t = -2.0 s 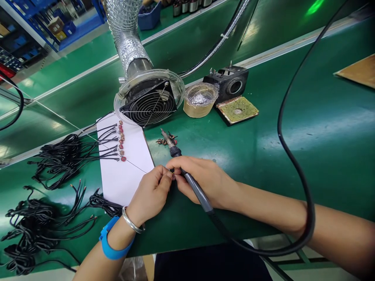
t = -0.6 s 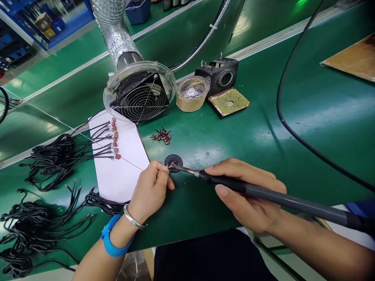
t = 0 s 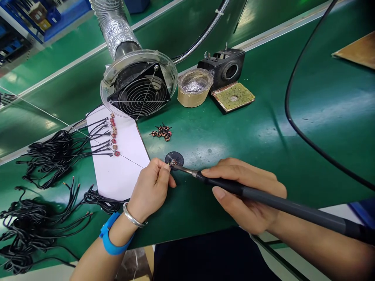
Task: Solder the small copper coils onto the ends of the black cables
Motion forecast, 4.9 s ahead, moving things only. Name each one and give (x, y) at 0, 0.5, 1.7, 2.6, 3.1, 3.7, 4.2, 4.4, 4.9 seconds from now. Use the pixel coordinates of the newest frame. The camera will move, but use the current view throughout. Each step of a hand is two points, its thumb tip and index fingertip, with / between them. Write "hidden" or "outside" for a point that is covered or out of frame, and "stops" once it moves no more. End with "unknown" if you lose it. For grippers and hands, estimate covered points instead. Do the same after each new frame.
soldering iron: (264, 198) (266, 201) (191, 165) (195, 173) (237, 160) (269, 164) (270, 168) (275, 168) (279, 124)
thin solder wire: (88, 136) (89, 136) (83, 130) (79, 129) (79, 126) (87, 132) (89, 132) (89, 133) (79, 128)
bundled black cable: (103, 202) (103, 201) (101, 201) (103, 202) (106, 202) (110, 201) (111, 200) (111, 200) (108, 202)
left hand: (167, 165)/(168, 175) (168, 166)/(169, 176) (168, 165)/(168, 179) (169, 162)/(170, 177) (171, 158)/(169, 167) stops
right hand: (217, 184)/(203, 176) (222, 188)/(206, 179) (173, 163)/(166, 163) (179, 168)/(169, 166) (205, 150)/(192, 144) (222, 161)/(212, 155) (222, 165)/(213, 159) (227, 163)/(216, 157) (234, 117)/(226, 104)

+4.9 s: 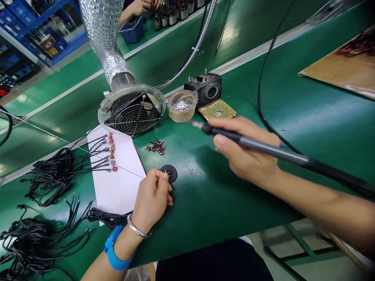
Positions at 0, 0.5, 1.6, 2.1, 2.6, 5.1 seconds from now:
soldering iron: (249, 143) (193, 178) (198, 180) (198, 182) (199, 183) (196, 175)
thin solder wire: (82, 149) (80, 154) (75, 134) (108, 128) (57, 124) (68, 128)
bundled black cable: (107, 218) (104, 220) (100, 223) (112, 231) (97, 238) (96, 227)
small copper coil: (168, 175) (166, 177) (180, 187) (181, 189) (181, 191) (181, 181)
left hand: (167, 173)/(167, 182) (167, 185)/(166, 185) (170, 195)/(176, 191) (181, 210)/(186, 200) (171, 199)/(177, 196) (168, 191)/(172, 192)
right hand: (214, 136)/(205, 126) (179, 176)/(176, 173) (182, 187)/(173, 180) unknown

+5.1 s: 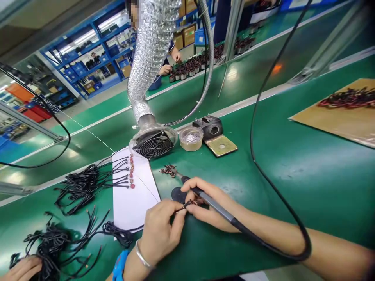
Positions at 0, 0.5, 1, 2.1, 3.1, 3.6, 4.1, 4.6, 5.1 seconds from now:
soldering iron: (206, 197) (208, 199) (209, 202) (198, 203) (139, 198) (161, 212) (186, 178) (198, 198) (195, 198)
thin solder wire: (111, 150) (109, 149) (107, 149) (92, 171) (81, 177) (78, 173) (119, 145) (124, 146) (116, 151)
bundled black cable: (119, 233) (118, 237) (118, 241) (110, 256) (82, 210) hidden hidden hidden hidden
bundled black cable: hidden hidden hidden hidden (80, 258) (63, 276) (97, 252) (102, 246) (111, 236)
small copper coil: (193, 202) (194, 202) (196, 203) (189, 212) (147, 193) (135, 188) stops
small copper coil: hidden hidden hidden hidden hidden hidden (173, 177) (181, 195) (180, 199)

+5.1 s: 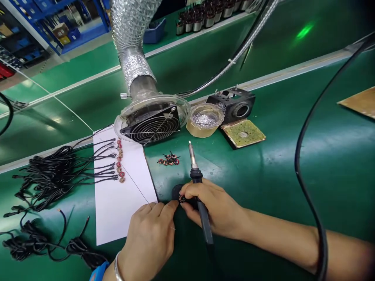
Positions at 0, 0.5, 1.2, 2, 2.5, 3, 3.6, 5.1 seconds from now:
soldering iron: (201, 199) (200, 197) (200, 200) (198, 202) (202, 211) (213, 208) (199, 201) (204, 203)
thin solder wire: (93, 131) (94, 139) (91, 134) (91, 132) (90, 136) (92, 135) (94, 135) (104, 130)
bundled black cable: (87, 254) (92, 249) (85, 255) (83, 262) (84, 261) (82, 260) (84, 258) (86, 257)
left hand: (168, 215)/(178, 203) (167, 215)/(177, 202) (169, 214)/(176, 197) (176, 201)/(176, 209) (178, 209)/(181, 212) (181, 192)/(172, 207) (170, 196)/(173, 205) (169, 200)/(170, 196)
right hand: (190, 202)/(186, 201) (188, 200)/(186, 197) (186, 200)/(184, 197) (189, 197)/(180, 197) (187, 206)/(178, 201) (198, 202)/(187, 201) (187, 196)/(180, 199) (193, 199)/(181, 199)

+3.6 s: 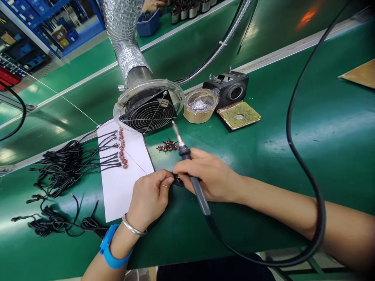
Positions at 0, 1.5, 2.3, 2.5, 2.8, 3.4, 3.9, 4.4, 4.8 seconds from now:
soldering iron: (194, 178) (198, 179) (207, 184) (197, 191) (196, 186) (196, 202) (196, 182) (195, 183) (194, 193)
thin solder wire: (97, 125) (105, 120) (97, 125) (92, 129) (87, 140) (74, 113) (69, 118) (74, 127) (68, 150)
bundled black cable: (95, 227) (97, 225) (97, 227) (99, 229) (98, 230) (82, 245) (83, 244) (89, 240) (98, 238)
small copper coil: (176, 180) (180, 179) (180, 178) (179, 181) (174, 189) (164, 206) (165, 189) (167, 195) (161, 187)
left hand: (169, 178)/(172, 186) (167, 181)/(169, 178) (166, 199)/(165, 194) (165, 209)/(163, 207) (159, 213)/(158, 214) (161, 202)/(164, 210) (162, 186)/(163, 196) (164, 192)/(165, 201) (163, 189)/(165, 202)
right hand: (182, 174)/(177, 177) (188, 176)/(177, 177) (193, 181)/(185, 181) (188, 188)/(180, 190) (184, 182)/(177, 182) (175, 201)/(172, 203) (169, 187)/(172, 173) (172, 192)/(170, 175) (170, 187)/(174, 184)

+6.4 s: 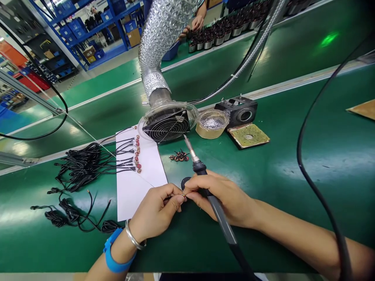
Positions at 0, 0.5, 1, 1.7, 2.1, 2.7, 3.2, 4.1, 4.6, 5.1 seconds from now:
soldering iron: (212, 198) (214, 199) (265, 205) (270, 196) (270, 200) (278, 204) (276, 205) (203, 199) (203, 199) (233, 204)
thin solder wire: (103, 146) (107, 142) (108, 132) (116, 143) (116, 144) (119, 146) (119, 145) (114, 147) (116, 147) (116, 150)
bundled black cable: (111, 227) (113, 226) (111, 223) (115, 221) (116, 221) (118, 220) (117, 220) (116, 223) (117, 222) (118, 220)
small copper coil: (185, 196) (185, 197) (190, 186) (191, 186) (191, 186) (191, 186) (191, 186) (185, 191) (186, 192) (191, 186)
left hand: (184, 195)/(182, 207) (184, 196)/(182, 205) (180, 187)/(181, 191) (181, 187)/(181, 192) (180, 188)/(181, 193) (182, 187)/(181, 194) (185, 188)/(182, 195) (183, 193)/(184, 202) (185, 190)/(183, 203) (187, 192)/(184, 200)
right hand: (193, 193)/(186, 190) (193, 193)/(188, 192) (224, 187)/(213, 166) (228, 189)/(220, 185) (227, 191)/(218, 188) (232, 195)/(222, 189) (237, 193)/(229, 179) (191, 194)/(181, 189) (192, 194)/(182, 188) (210, 191)/(199, 187)

